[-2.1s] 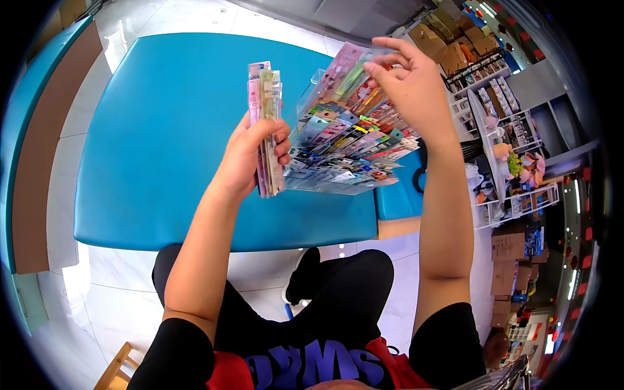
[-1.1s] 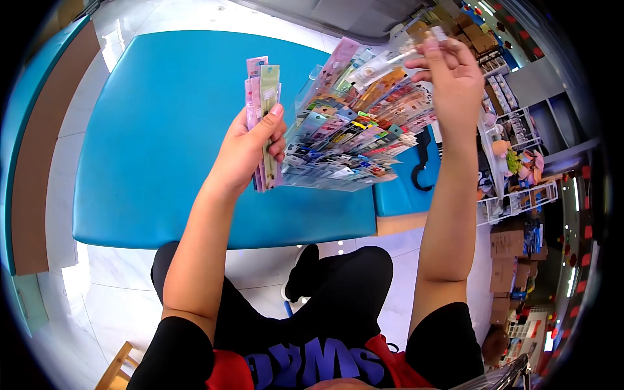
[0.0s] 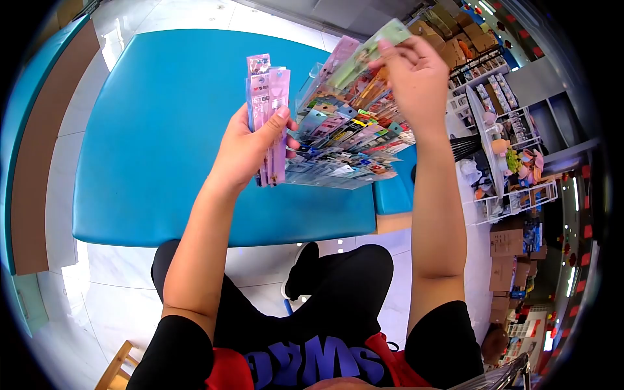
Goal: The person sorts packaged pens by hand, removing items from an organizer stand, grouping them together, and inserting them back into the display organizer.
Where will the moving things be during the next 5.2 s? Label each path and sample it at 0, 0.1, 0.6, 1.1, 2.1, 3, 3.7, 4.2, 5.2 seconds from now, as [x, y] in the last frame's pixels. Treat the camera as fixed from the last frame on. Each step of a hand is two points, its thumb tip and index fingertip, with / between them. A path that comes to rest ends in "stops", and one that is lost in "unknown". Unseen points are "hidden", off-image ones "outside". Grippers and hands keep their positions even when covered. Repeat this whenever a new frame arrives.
bunch of packaged pens: [267, 121] [271, 122] [280, 127] [273, 123] [279, 127] [278, 126] [294, 128] [291, 125] [288, 124]
pale green packaged pen: [368, 55] [347, 66] [331, 64] [331, 64] hidden hidden hidden hidden hidden
pink packaged pen: [279, 123] [283, 123] [329, 101] [356, 66] hidden hidden hidden hidden hidden
pink packaged pen: hidden hidden hidden hidden [280, 133] [413, 57] hidden hidden hidden
lilac packaged pen: hidden hidden hidden hidden hidden [283, 132] [305, 138] [328, 130] hidden
green pen in clear blue packet: hidden hidden hidden hidden hidden hidden [295, 112] [304, 112] [327, 105]
left hand: [286, 107]/[284, 111] [291, 109]/[288, 112] [305, 121]/[306, 118] [293, 112]/[294, 110] [290, 119]/[303, 118] [297, 115]/[300, 116] [310, 123]/[312, 119] stops
right hand: [378, 45]/[380, 42] [370, 52]/[383, 41] [356, 71]/[354, 71] [374, 54]/[375, 50] [332, 77]/[343, 51] [443, 46]/[437, 47] [366, 73]/[388, 46] [341, 103]/[338, 102] [341, 78]/[342, 74]

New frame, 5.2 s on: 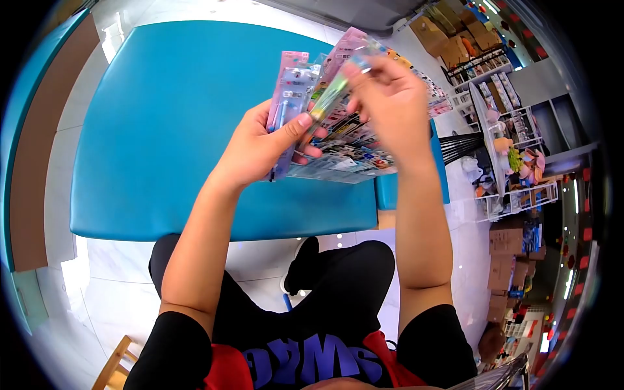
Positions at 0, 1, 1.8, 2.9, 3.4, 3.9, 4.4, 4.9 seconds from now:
green pen in clear blue packet: [331, 96] [358, 68] hidden hidden hidden hidden hidden hidden
blue packaged pen: [290, 117] [289, 113] [367, 84] hidden hidden hidden hidden hidden
grey-blue packaged pen: hidden hidden [305, 103] [397, 63] [354, 65] hidden hidden hidden
purple packaged pen: hidden hidden hidden hidden [294, 118] [354, 87] [354, 63] hidden
purple packaged pen: hidden hidden hidden hidden hidden [285, 118] [282, 119] [308, 114]
left hand: [308, 114]/[313, 112] [296, 100]/[306, 102] [306, 108]/[309, 105] [302, 106]/[307, 108] [301, 106]/[308, 103] [303, 106]/[311, 99] [291, 101]/[302, 96] [312, 114]/[310, 100]
right hand: [346, 68]/[348, 65] [362, 69]/[378, 67] [397, 59]/[385, 58] [423, 50]/[413, 52] [355, 71]/[371, 81] [394, 57]/[384, 57] [368, 57]/[368, 58] [319, 98]/[323, 91]

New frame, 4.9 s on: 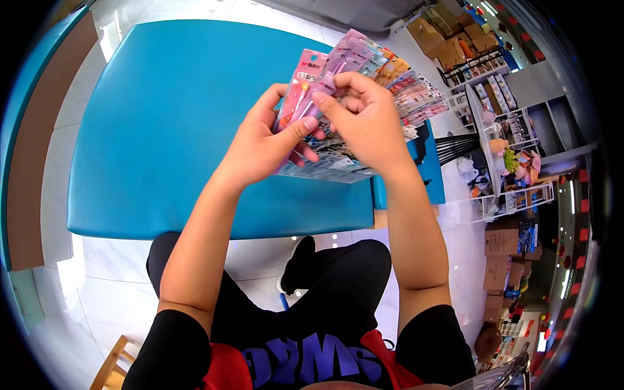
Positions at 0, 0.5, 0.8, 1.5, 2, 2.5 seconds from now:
bunch of packaged pens: [298, 105] [286, 99] [288, 103] hidden hidden hidden
purple packaged pen: [308, 112] [389, 58] [352, 68] hidden hidden hidden
red-pink packaged pen: [297, 96] [290, 93] [294, 98] [402, 61] [349, 63] hidden
grey-green packaged pen: hidden [276, 85] [276, 94] [271, 103] [289, 103] [403, 59]
left hand: [312, 112]/[310, 99] [283, 90]/[294, 94] [291, 92]/[296, 92] [285, 91]/[290, 94] [288, 95]/[291, 92] [295, 103]/[298, 97]
right hand: [319, 97]/[323, 90] [434, 46]/[437, 44] [366, 66]/[367, 66] [432, 55]/[428, 50] [350, 67]/[364, 58] [433, 55]/[428, 52]

